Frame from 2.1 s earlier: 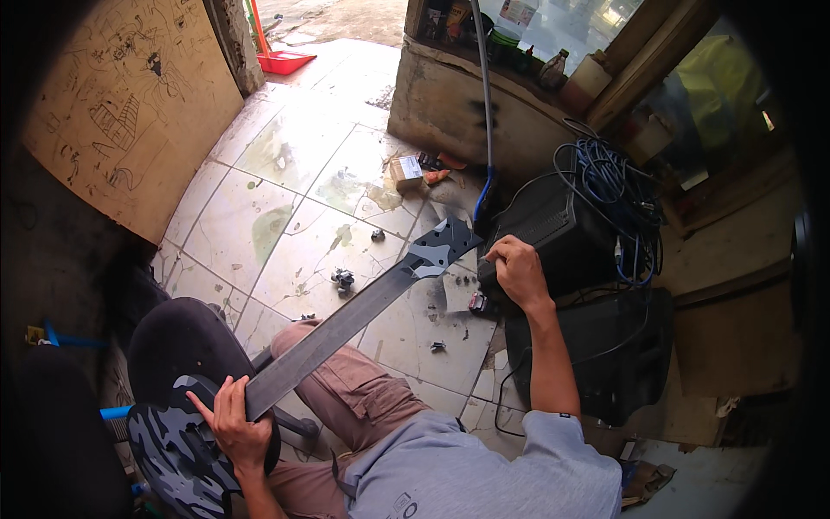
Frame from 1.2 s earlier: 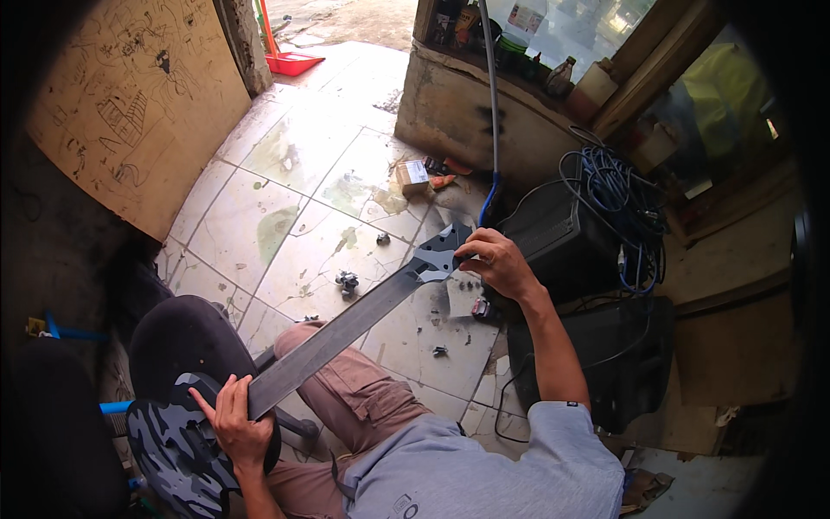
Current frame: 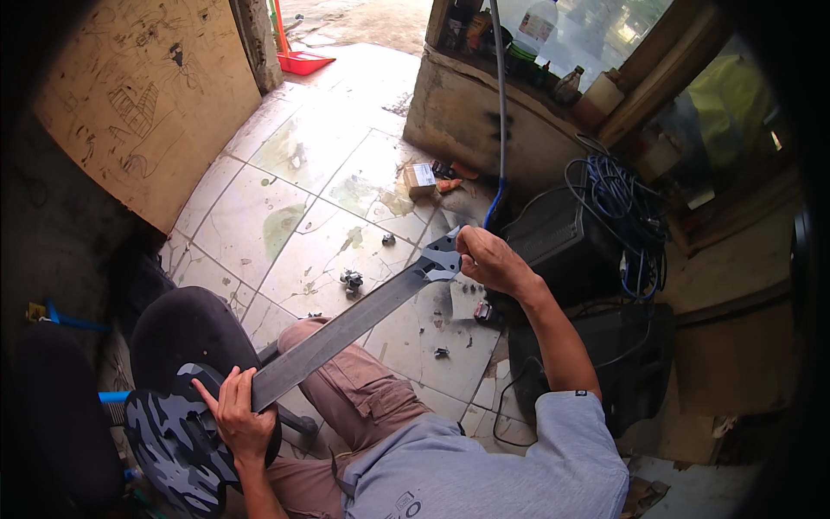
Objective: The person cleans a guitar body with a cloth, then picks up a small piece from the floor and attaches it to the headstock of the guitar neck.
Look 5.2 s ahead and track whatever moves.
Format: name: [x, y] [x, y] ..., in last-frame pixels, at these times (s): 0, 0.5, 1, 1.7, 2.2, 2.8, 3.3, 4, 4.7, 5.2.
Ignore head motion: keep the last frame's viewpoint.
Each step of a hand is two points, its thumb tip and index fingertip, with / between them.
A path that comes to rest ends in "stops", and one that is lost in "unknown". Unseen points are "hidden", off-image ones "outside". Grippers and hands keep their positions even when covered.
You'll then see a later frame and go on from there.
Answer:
small thin metal blade: hidden [469, 264] [474, 265] [485, 255] [479, 237] hidden hidden hidden hidden hidden
right hand: [467, 257]/[465, 246] [474, 265]/[478, 254] [483, 268]/[482, 257] [495, 254]/[499, 253] [482, 232]/[473, 224] [469, 227]/[460, 222] [470, 229]/[462, 226] [486, 232]/[478, 226] [481, 239]/[481, 246] [478, 236]/[486, 245]

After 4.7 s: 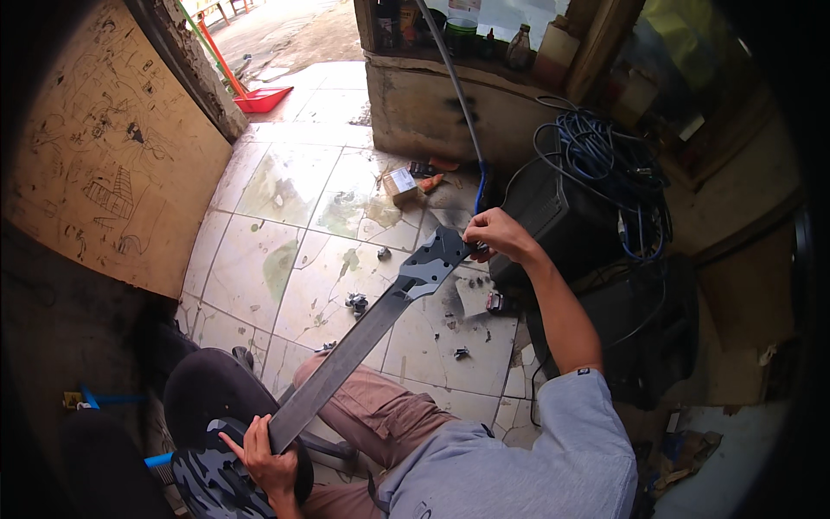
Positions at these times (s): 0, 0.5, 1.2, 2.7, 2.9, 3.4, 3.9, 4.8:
right hand: [465, 236]/[467, 243] [461, 234]/[472, 241] [464, 231]/[469, 238] [472, 238]/[466, 234] [473, 238]/[467, 233] [469, 240]/[465, 230] [478, 242]/[480, 230] [490, 265]/[476, 266]

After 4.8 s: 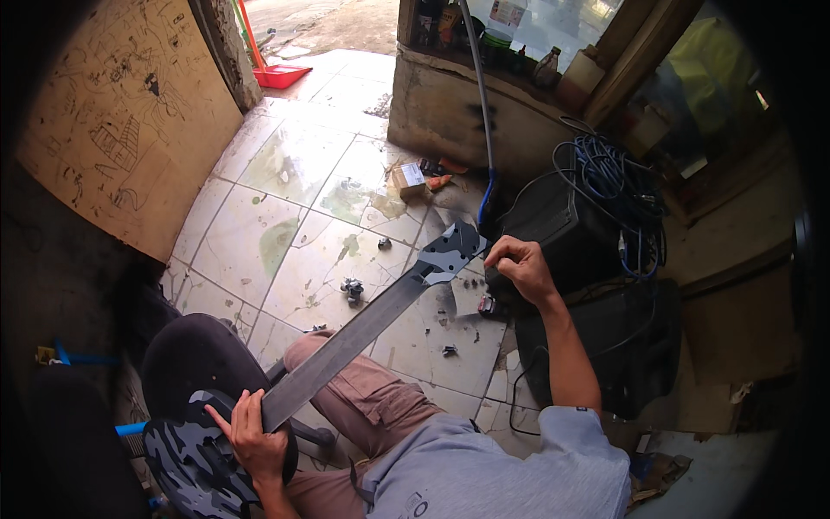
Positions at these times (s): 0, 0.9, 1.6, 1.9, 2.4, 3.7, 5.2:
right hand: [499, 264]/[486, 262] [486, 227]/[479, 221] [476, 264]/[465, 249] [473, 256]/[474, 255] [476, 252]/[471, 244] [472, 254]/[469, 246] [488, 198]/[490, 194]

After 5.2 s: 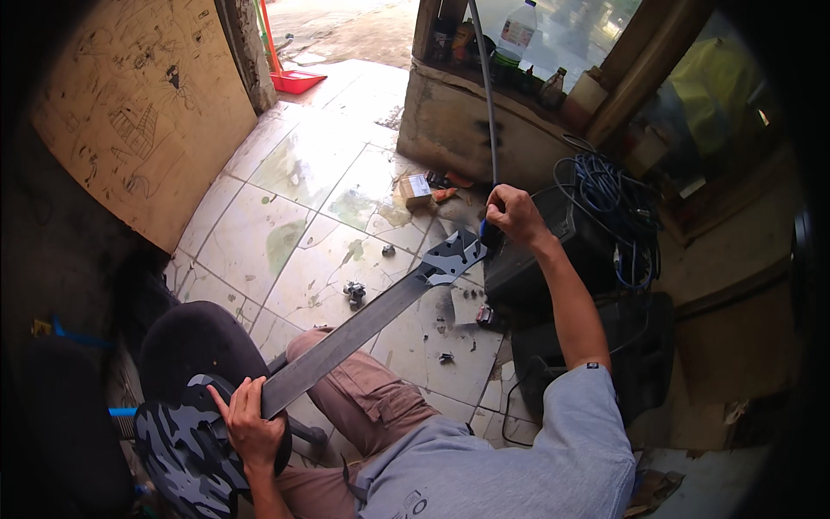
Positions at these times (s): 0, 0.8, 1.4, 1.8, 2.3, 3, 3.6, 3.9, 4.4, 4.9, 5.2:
small scrap of masking tape: hidden hidden hidden hidden hidden hidden [480, 234] [478, 223] [490, 194] [424, 311] [365, 404]
right hand: [491, 208]/[494, 204] [474, 245]/[481, 237] [465, 250]/[470, 245] [462, 251]/[469, 249] [475, 247]/[476, 244] [474, 247]/[475, 242] [484, 222]/[485, 215] [483, 209]/[484, 205] [496, 184]/[497, 182] [428, 343]/[406, 343] [372, 397]/[359, 391]

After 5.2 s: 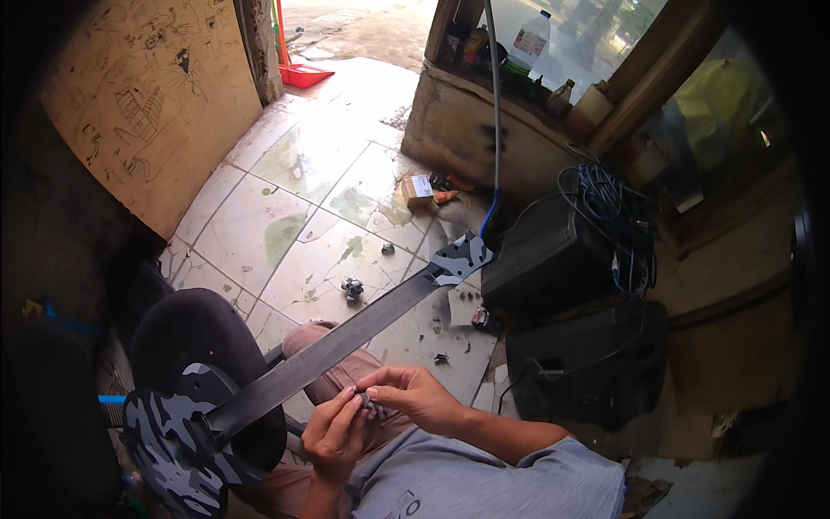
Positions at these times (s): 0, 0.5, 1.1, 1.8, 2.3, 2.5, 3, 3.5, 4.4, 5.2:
small scrap of masking tape: [364, 400] [361, 405] [341, 420] [335, 421] [336, 415] [352, 424] [326, 421] hidden hidden hidden
left hand: [370, 415]/[358, 398] [355, 409]/[351, 402] [346, 425]/[346, 414] [352, 422]/[334, 418] [349, 424]/[336, 409] [367, 426]/[351, 407] [340, 419]/[334, 412] [369, 431]/[353, 388] [333, 409]/[330, 390] [341, 415]/[333, 393]
right hand: [371, 392]/[358, 386] [372, 402]/[358, 394] [373, 406]/[356, 418] [372, 411]/[352, 418] [376, 387]/[353, 352] [379, 378]/[347, 359] [386, 389]/[366, 361] [394, 383]/[385, 374] [491, 300]/[482, 288] [481, 305]/[481, 293]

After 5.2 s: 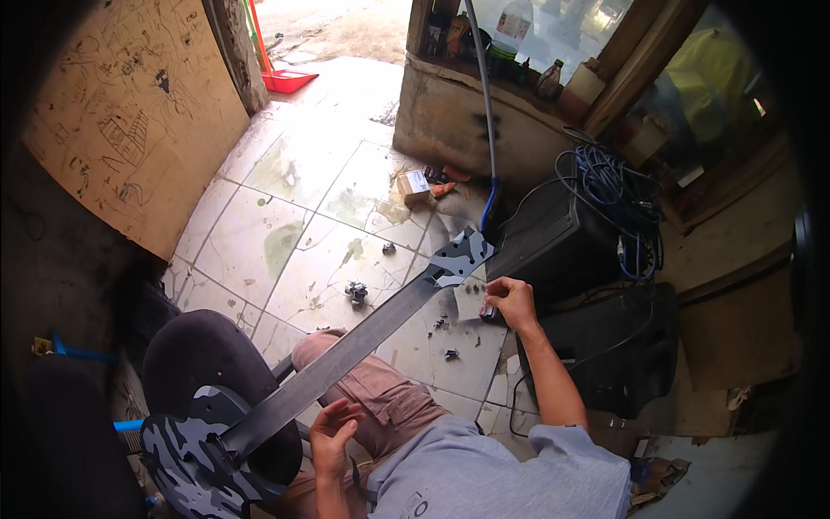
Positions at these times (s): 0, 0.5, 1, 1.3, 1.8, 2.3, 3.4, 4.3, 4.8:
camouflage electric guitar: [293, 396] [293, 396] [292, 395] [291, 394] [292, 394] [291, 395] [274, 414] [298, 397] [279, 410]
left hand: [354, 423]/[345, 402] [349, 422]/[343, 404] [319, 410]/[319, 390] [310, 404]/[315, 388] [308, 403]/[314, 386] [308, 404]/[315, 390] [324, 395]/[335, 381] [305, 398]/[319, 384] [336, 395]/[349, 381]
right hand: [488, 298]/[486, 287] [504, 268]/[502, 264] [474, 238]/[469, 225] [469, 236]/[463, 227] [469, 232]/[468, 227] [473, 233]/[474, 232] [483, 215]/[486, 211] [508, 177]/[504, 179] [469, 187]/[469, 192]

